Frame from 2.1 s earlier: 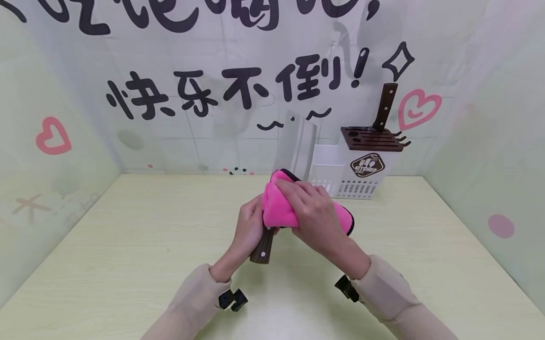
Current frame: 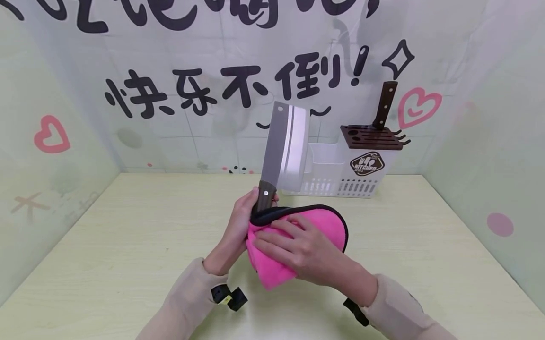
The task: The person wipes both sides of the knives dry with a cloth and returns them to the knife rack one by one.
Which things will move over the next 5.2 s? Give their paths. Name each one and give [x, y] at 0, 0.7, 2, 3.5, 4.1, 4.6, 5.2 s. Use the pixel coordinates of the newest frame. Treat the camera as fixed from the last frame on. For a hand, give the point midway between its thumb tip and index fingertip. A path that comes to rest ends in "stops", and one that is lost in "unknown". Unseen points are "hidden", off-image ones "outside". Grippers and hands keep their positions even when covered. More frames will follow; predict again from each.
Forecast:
pink cloth with black trim: [295, 242] [292, 250] [303, 218] [300, 209] [295, 223] [291, 234] [287, 240]
right hand: [255, 244] [254, 255] [266, 222] [266, 209] [257, 226] [250, 234] [247, 238]

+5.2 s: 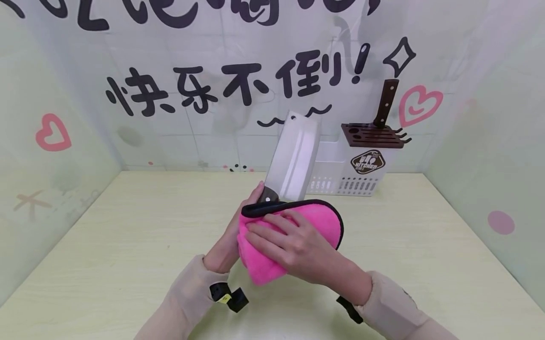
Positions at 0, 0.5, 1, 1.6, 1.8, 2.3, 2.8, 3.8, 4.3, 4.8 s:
cleaver with dark wooden handle: [285, 176] [283, 181] [275, 174] [275, 172] [272, 169] [270, 170] [281, 179] [275, 172] stops
pink cloth with black trim: [288, 238] [287, 239] [283, 243] [285, 249] [285, 251] [288, 253] [298, 241] [304, 218] stops
left hand: [262, 193] [263, 196] [256, 187] [262, 194] [264, 198] [266, 203] [270, 207] [265, 195] stops
right hand: [248, 236] [248, 237] [244, 250] [245, 259] [245, 261] [248, 259] [258, 244] [269, 221] stops

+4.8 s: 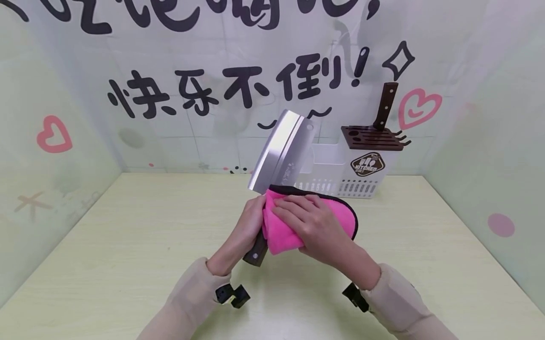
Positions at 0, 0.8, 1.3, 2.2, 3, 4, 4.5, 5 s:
pink cloth with black trim: [307, 218] [302, 235] [302, 247] [298, 259] [298, 253] [307, 232] [308, 225] [310, 223]
right hand: [271, 222] [265, 239] [261, 247] [259, 266] [264, 260] [273, 241] [274, 234] [275, 231]

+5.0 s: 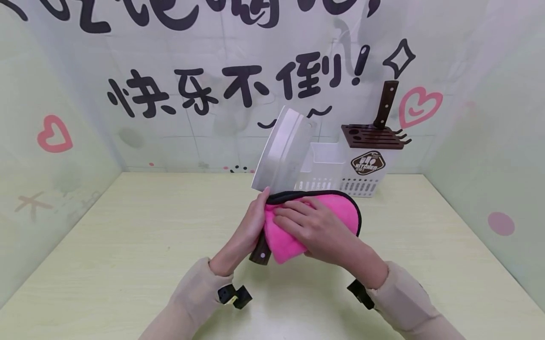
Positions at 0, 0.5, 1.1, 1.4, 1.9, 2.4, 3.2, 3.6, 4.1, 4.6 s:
cleaver with dark wooden handle: [278, 174] [277, 174] [274, 174] [273, 174] [272, 175] [272, 175] [279, 176] [283, 178] [285, 180] [285, 187]
pink cloth with black trim: [310, 223] [306, 234] [301, 248] [298, 254] [296, 259] [296, 259] [307, 234] [312, 224] [320, 214] [330, 202]
left hand: [268, 194] [263, 198] [269, 194] [271, 195] [273, 201] [271, 196] [262, 199] [271, 199] [276, 207] [278, 215]
right hand: [276, 231] [269, 243] [261, 254] [259, 259] [259, 266] [261, 267] [272, 240] [277, 232] [287, 222] [297, 208]

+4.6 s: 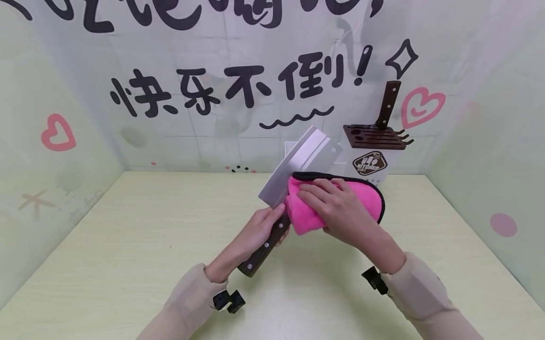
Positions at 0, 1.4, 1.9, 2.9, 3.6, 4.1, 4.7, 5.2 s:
cleaver with dark wooden handle: [287, 187] [294, 198] [291, 198] [300, 193] [283, 206] [290, 205] stops
pink cloth with black trim: [332, 202] [354, 183] [339, 192] [318, 204] [325, 197] [335, 187] [344, 178] [349, 178]
left hand: [280, 215] [281, 227] [284, 226] [281, 238] stops
right hand: [299, 208] [324, 187] [305, 196] [283, 212] [292, 199] [303, 191] [317, 179] [322, 179]

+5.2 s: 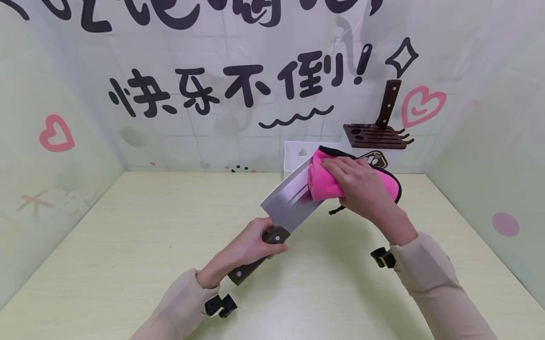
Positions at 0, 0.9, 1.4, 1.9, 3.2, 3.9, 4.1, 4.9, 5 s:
cleaver with dark wooden handle: [292, 202] [286, 201] [281, 200] [280, 202] [293, 203] [289, 205] [286, 203] stops
pink cloth with black trim: [349, 178] [331, 196] [324, 204] [326, 204] [355, 185] [371, 203] [374, 213] [357, 234] [357, 234]
right hand: [322, 179] [298, 200] [290, 209] [294, 210] [330, 185] [349, 192] [347, 200] [332, 229] [331, 230]

